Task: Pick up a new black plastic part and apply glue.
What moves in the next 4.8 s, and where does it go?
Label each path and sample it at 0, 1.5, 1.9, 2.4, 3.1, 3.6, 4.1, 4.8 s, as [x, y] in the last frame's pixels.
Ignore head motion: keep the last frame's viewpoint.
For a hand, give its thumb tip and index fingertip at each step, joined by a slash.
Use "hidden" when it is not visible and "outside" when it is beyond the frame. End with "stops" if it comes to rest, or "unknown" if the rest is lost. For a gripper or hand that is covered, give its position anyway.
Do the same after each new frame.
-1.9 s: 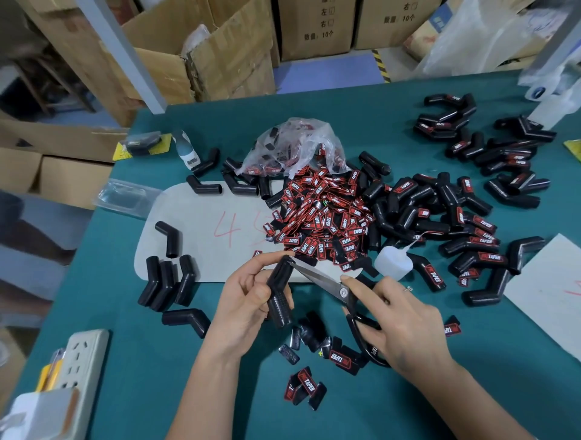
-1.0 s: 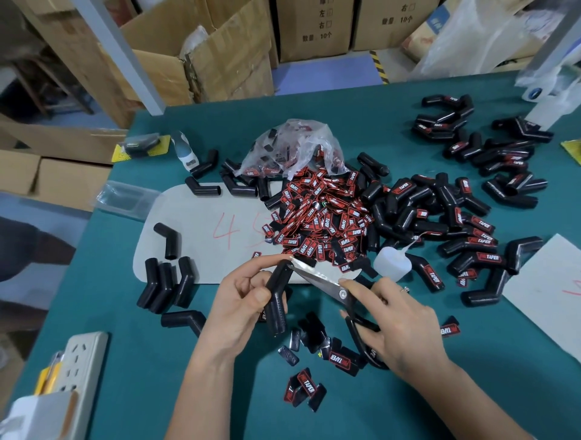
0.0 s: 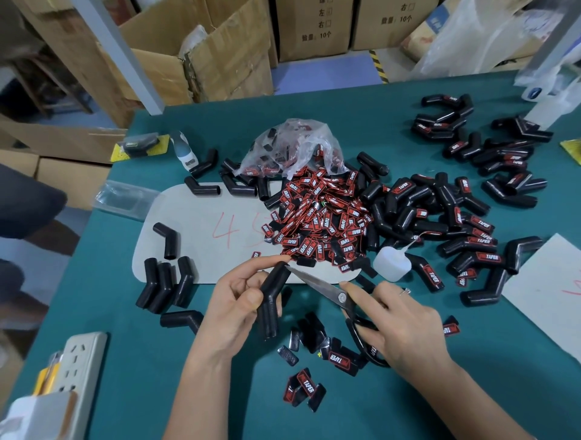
black plastic elbow part: [269, 298] [264, 287] [274, 288] [278, 289] [278, 290] [310, 298] [328, 290] [320, 279]
black-handled scissors: [346, 302] [350, 300] [349, 298] [348, 298] [352, 298] [449, 344] [483, 332] [483, 332]
left hand: [261, 282]/[287, 256] [260, 270]/[282, 247] [264, 274]/[282, 250] [270, 282]/[289, 253] [268, 279]/[290, 253] [299, 272]/[302, 282] [304, 269]/[321, 277] [298, 269]/[299, 267]
right hand: [359, 315]/[350, 284] [352, 318]/[351, 283] [345, 312]/[348, 280] [345, 313]/[347, 280] [358, 315]/[356, 284] [455, 383]/[450, 333] [402, 290]/[415, 258] [377, 257]/[377, 234]

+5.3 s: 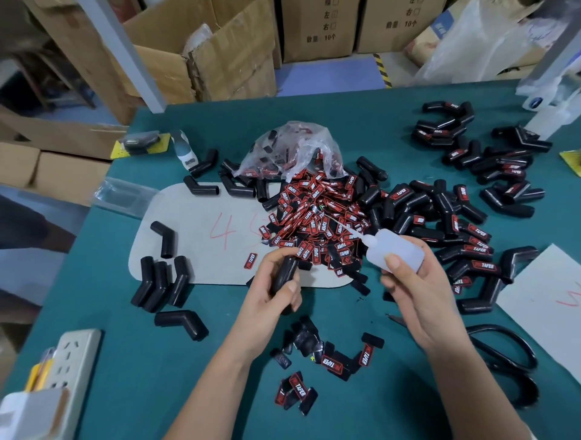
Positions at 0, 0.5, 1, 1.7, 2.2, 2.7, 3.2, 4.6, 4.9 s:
black plastic elbow part: [284, 277] [278, 266] [286, 263] [286, 270] [309, 261] [289, 261] [284, 265] [288, 266] [289, 266]
white glue bottle with thin nozzle: [393, 251] [392, 266] [398, 267] [384, 269] [341, 282] [407, 261] [411, 270] stops
left hand: [294, 280]/[295, 251] [285, 271]/[289, 252] [285, 267]/[292, 245] [312, 290]/[306, 261] [325, 294]/[322, 274] [293, 268]/[290, 250] [288, 270]/[290, 254] [292, 273]/[295, 249] [293, 274]/[297, 250]
right hand: [386, 254]/[388, 241] [390, 260]/[389, 253] [398, 257]/[391, 248] [384, 259]/[373, 257] [340, 282]/[323, 273] [414, 261]/[395, 251] [418, 272]/[412, 256] [395, 266]/[402, 264] [396, 266]/[401, 265]

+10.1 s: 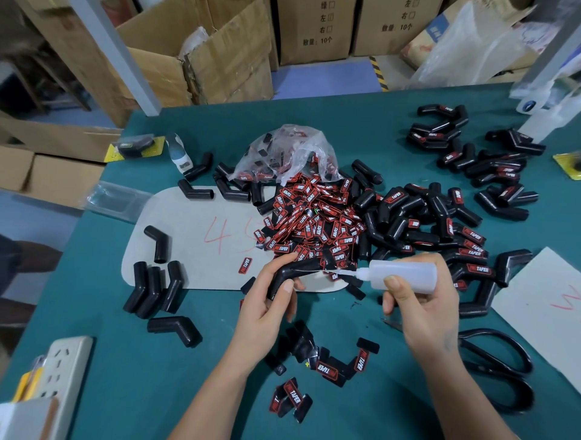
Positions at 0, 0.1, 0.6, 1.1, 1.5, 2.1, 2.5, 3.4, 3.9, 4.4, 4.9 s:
left hand: [289, 278]/[294, 254] [288, 280]/[293, 253] [288, 280]/[290, 249] [287, 278]/[287, 246] [285, 280]/[288, 248] [286, 281]/[285, 265] stops

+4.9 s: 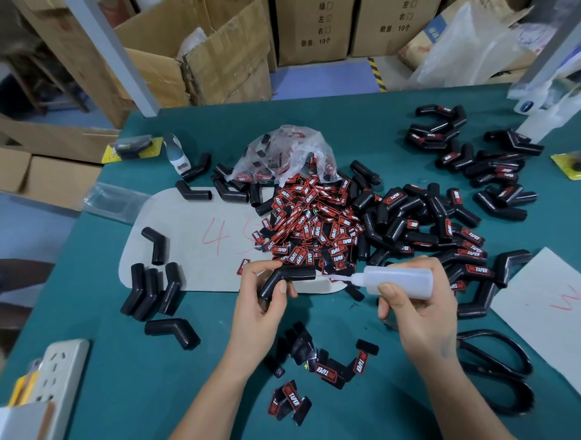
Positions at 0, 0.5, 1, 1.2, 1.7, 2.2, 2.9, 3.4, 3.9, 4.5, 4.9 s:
black plastic elbow part: [281, 273] [279, 272] [279, 272] [278, 272] [278, 272] [280, 266] [295, 284] [303, 259] stops
white glue bottle with thin nozzle: [396, 281] [400, 279] [402, 279] [404, 279] [407, 277] [412, 270] [413, 270] [412, 280] [410, 284] [408, 286] [406, 286]
left hand: [283, 282]/[281, 265] [280, 281]/[278, 264] [280, 281]/[277, 264] [280, 280]/[276, 264] [279, 281]/[274, 267] [278, 274]/[276, 254] [300, 288]/[290, 278] [285, 283]/[293, 272] [285, 281]/[294, 265] [274, 283]/[287, 274] [273, 281]/[286, 277]
right hand: [384, 280]/[396, 277] [388, 279]/[401, 276] [389, 280]/[403, 277] [392, 277]/[404, 275] [393, 275]/[407, 273] [405, 263]/[405, 260] [404, 264]/[407, 257] [400, 274]/[410, 268] [394, 284]/[407, 274] stops

